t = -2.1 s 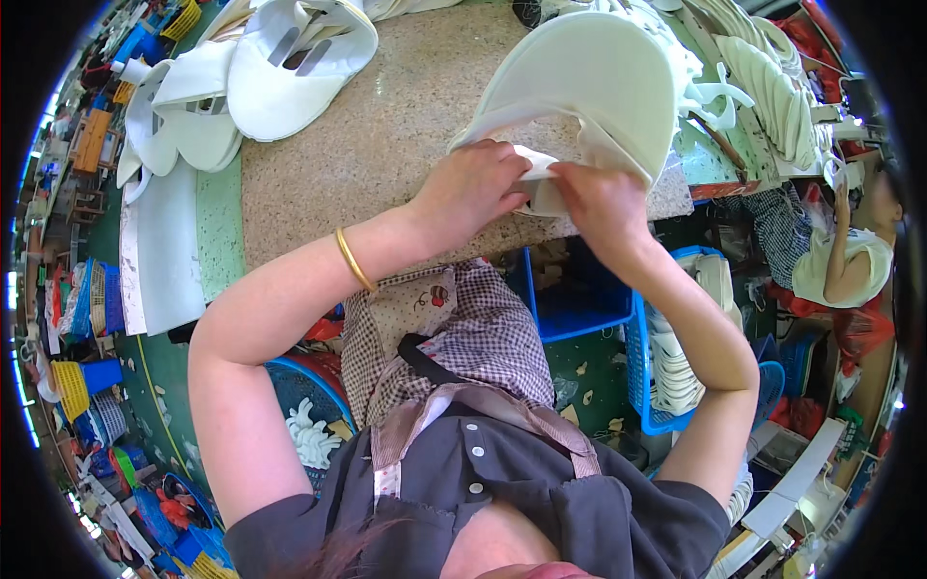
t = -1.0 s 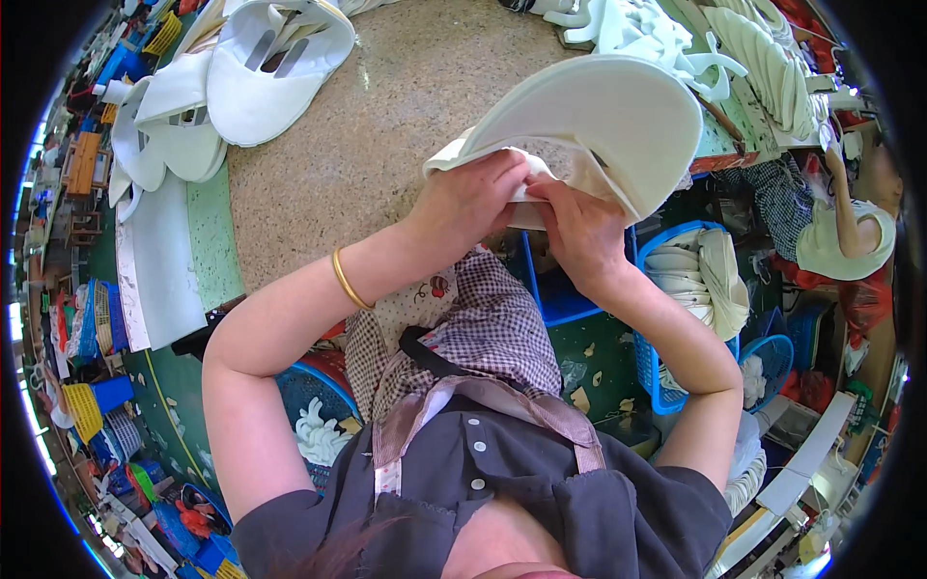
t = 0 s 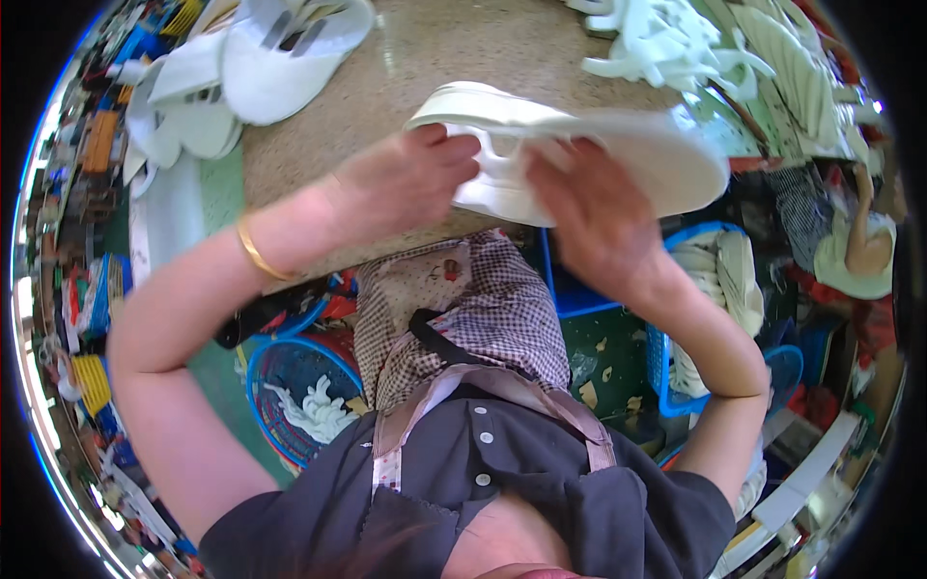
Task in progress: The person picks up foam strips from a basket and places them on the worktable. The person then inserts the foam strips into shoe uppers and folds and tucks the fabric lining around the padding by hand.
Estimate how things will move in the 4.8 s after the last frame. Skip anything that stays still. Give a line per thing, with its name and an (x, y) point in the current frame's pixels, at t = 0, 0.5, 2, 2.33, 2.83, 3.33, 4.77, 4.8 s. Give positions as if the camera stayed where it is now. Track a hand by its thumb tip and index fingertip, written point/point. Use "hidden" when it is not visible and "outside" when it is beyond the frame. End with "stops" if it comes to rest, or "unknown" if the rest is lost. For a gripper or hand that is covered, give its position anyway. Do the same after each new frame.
white shoe upper: (565, 156) (502, 133) (504, 130) (495, 149) (518, 126) (519, 129) (232, 164) (205, 161)
left hand: (426, 193)/(457, 172) (453, 200)/(467, 163) (478, 181)/(475, 145) (468, 204)/(485, 164) (521, 210)/(529, 172) (483, 142)/(476, 138) (248, 240)/(253, 212) (201, 250)/(200, 223)
right hand: (557, 210)/(548, 178) (503, 205)/(487, 160) (520, 163)/(514, 148) (534, 212)/(513, 203) (573, 195)/(590, 127) (567, 206)/(537, 165) (465, 246)/(424, 199) (442, 243)/(400, 183)

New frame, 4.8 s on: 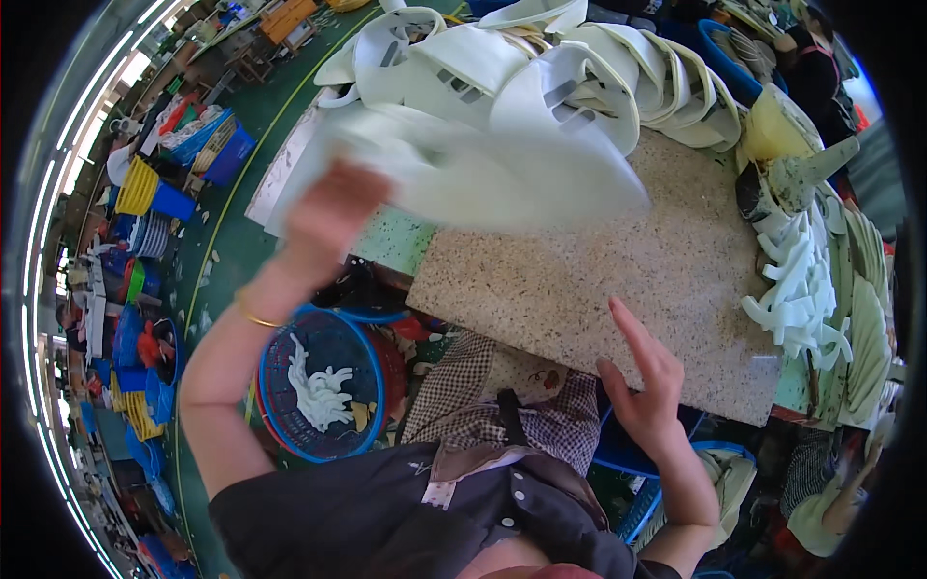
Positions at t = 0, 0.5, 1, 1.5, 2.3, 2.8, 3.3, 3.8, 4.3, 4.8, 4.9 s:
white shoe upper: (485, 174) (318, 132) stops
white shoe upper: (568, 98) (568, 98) (620, 107) (571, 207) (571, 207) (571, 207) (571, 207) (571, 207) (571, 207) (594, 264) (615, 298)
white foam strip: hidden hidden hidden hidden hidden (811, 301) (790, 300) (770, 265) (738, 301) (706, 387) (685, 382)
pile of white foam strips: (797, 287) (797, 287) (797, 287) (801, 284) (802, 278) (802, 312) (810, 306) (797, 314) stops
left hand: (380, 220)/(400, 198) (471, 69)/(481, 18) (611, 152)/(631, 128) (778, 342)/(808, 315) (776, 334)/(788, 301) (801, 312)/(800, 302) (794, 320)/(796, 315) (780, 274)/(781, 270) (705, 301)/(720, 278) (607, 185)/(632, 185) (596, 213)/(621, 201)
right hand: (602, 372)/(612, 317) (647, 474)/(623, 340) (829, 294)/(836, 293) (801, 287)/(826, 277) (834, 299)/(845, 287) (836, 304)/(833, 304) (796, 332)/(804, 313) (833, 333)/(838, 321) (735, 309)/(732, 287) (743, 327)/(734, 317) (708, 327)/(699, 307)

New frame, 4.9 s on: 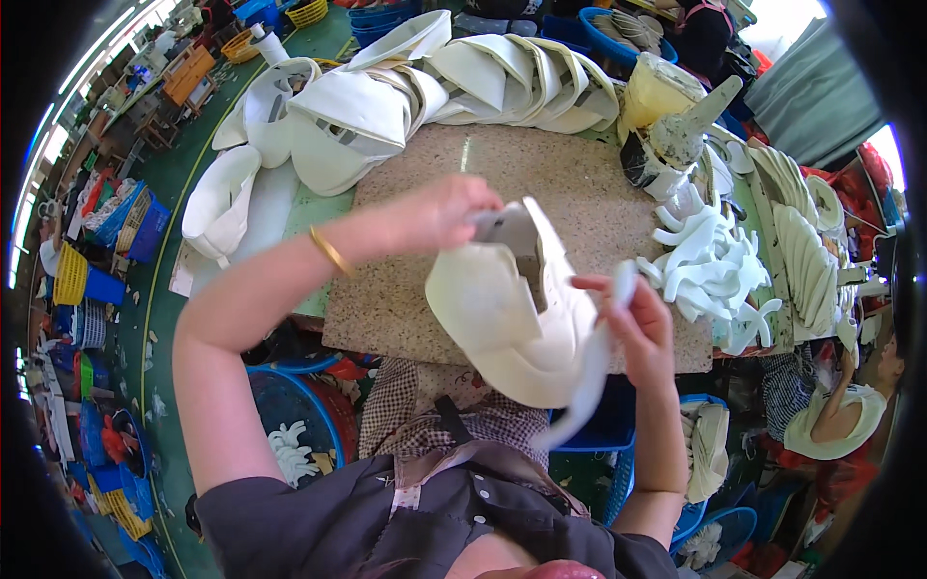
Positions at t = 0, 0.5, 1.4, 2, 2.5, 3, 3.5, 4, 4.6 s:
white shoe upper: (514, 301) (508, 327) (492, 331) (501, 327) (509, 325) (512, 338) (513, 347) (511, 345) (499, 310)
white foam strip: (597, 362) (568, 290) (466, 293) (483, 282) (485, 275) (503, 328) (527, 330) (517, 343) (537, 231)
left hand: (481, 228)/(504, 212) (456, 273)/(483, 247) (447, 285)/(471, 260) (460, 294)/(475, 266) (481, 284)/(487, 260) (510, 277)/(521, 258) (525, 280)/(535, 271) (540, 280)/(529, 275) (513, 290)/(485, 216)
right hand: (606, 307)/(595, 292) (579, 251)/(595, 243) (501, 287)/(506, 272) (506, 284)/(510, 270) (522, 284)/(534, 267) (537, 297)/(545, 285) (549, 300)/(557, 294) (569, 282)/(587, 278) (549, 224)/(554, 200)

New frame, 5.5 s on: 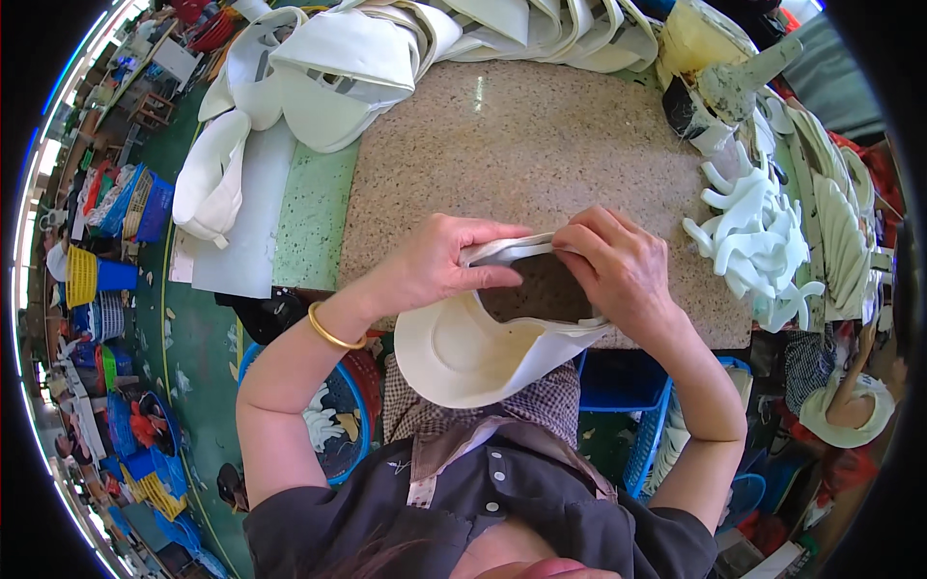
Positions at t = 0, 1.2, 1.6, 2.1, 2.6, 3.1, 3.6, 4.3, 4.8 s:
white shoe upper: (492, 326) (619, 377) (607, 390) (587, 418) (594, 418) (596, 420) (622, 394) (601, 403) (609, 439)
left hand: (500, 277)/(525, 237) (616, 421)/(639, 386) (596, 368)/(591, 336) (597, 382)/(589, 372) (617, 366)/(596, 368) (630, 384)/(614, 375) (586, 437)/(591, 402) (565, 410)/(567, 402) (663, 342)/(666, 374)
right hand: (571, 252)/(569, 240) (680, 395)/(633, 327) (675, 416)/(647, 372) (625, 436)/(601, 399) (622, 435)/(589, 405) (611, 451)/(582, 408) (598, 441)/(603, 394) (620, 439)/(593, 403) (633, 463)/(620, 418)

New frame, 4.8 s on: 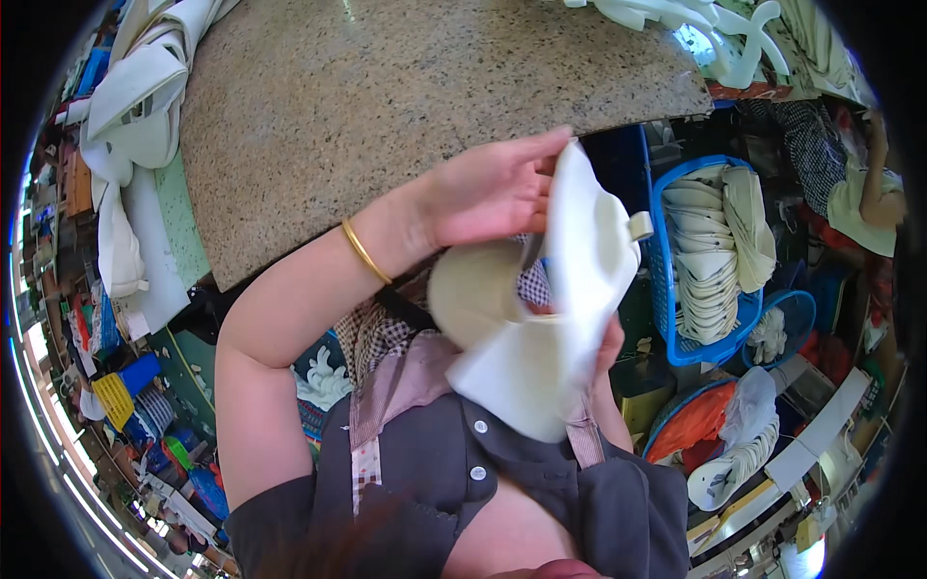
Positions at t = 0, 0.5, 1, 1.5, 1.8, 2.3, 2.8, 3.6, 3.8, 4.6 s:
white shoe upper: (550, 297) (525, 267) (504, 290) (500, 290) (501, 284) (492, 283) (512, 285) (511, 256) (505, 252) (490, 270)
left hand: (556, 136)/(596, 181) (511, 212)/(511, 210) (515, 240)/(522, 248) (511, 255)/(520, 254) (514, 245)/(522, 237) (467, 268)/(469, 244) (485, 319)/(484, 287) (497, 333)/(489, 315) (498, 309)/(509, 277) (464, 304)/(463, 271)
right hand: (608, 320)/(570, 263) (591, 289)/(545, 252) (577, 293)/(528, 268) (580, 312)/(544, 279) (558, 333)/(536, 281) (566, 325)/(533, 281) (563, 320)/(532, 282) (547, 289)/(539, 251) (552, 273)/(541, 244) (517, 285)/(515, 265)

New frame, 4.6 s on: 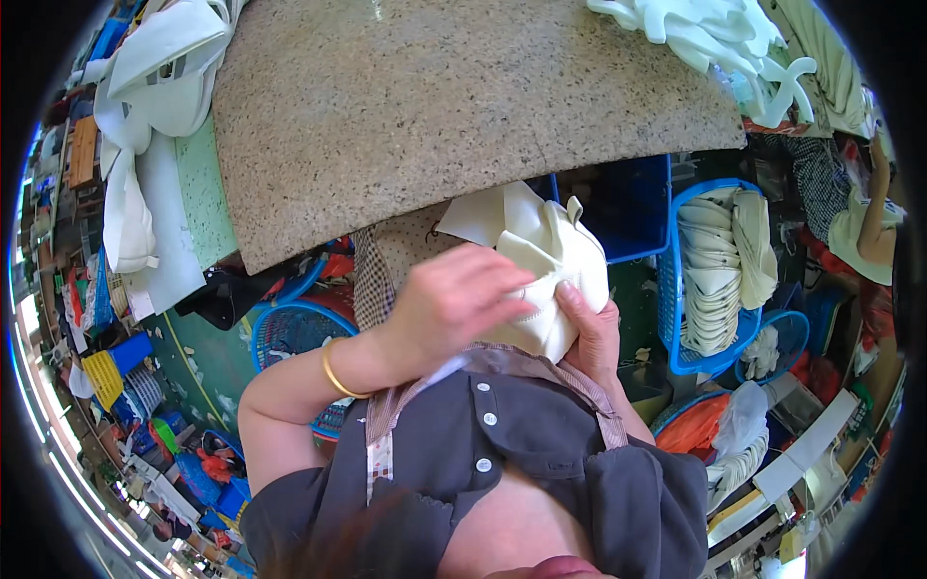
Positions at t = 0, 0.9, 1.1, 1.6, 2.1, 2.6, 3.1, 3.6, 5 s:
white shoe upper: (543, 272) (564, 260) (557, 275) (546, 274) (561, 277) (556, 227) (547, 270) (564, 255) (594, 223)
left hand: (524, 303)/(526, 272) (537, 303)/(512, 287) (535, 338)/(516, 332) (521, 343)/(508, 326) (534, 328)/(538, 295) (525, 326)/(536, 272) (511, 271)/(516, 264) (522, 318)/(509, 304) (553, 301)/(528, 285)
right hand: (563, 287)/(558, 269) (577, 287)/(578, 257) (570, 298)/(568, 267) (580, 284)/(552, 256) (591, 278)/(565, 247) (570, 273)/(556, 244) (535, 314)/(539, 267) (554, 286)/(562, 254) (610, 285)/(571, 225)

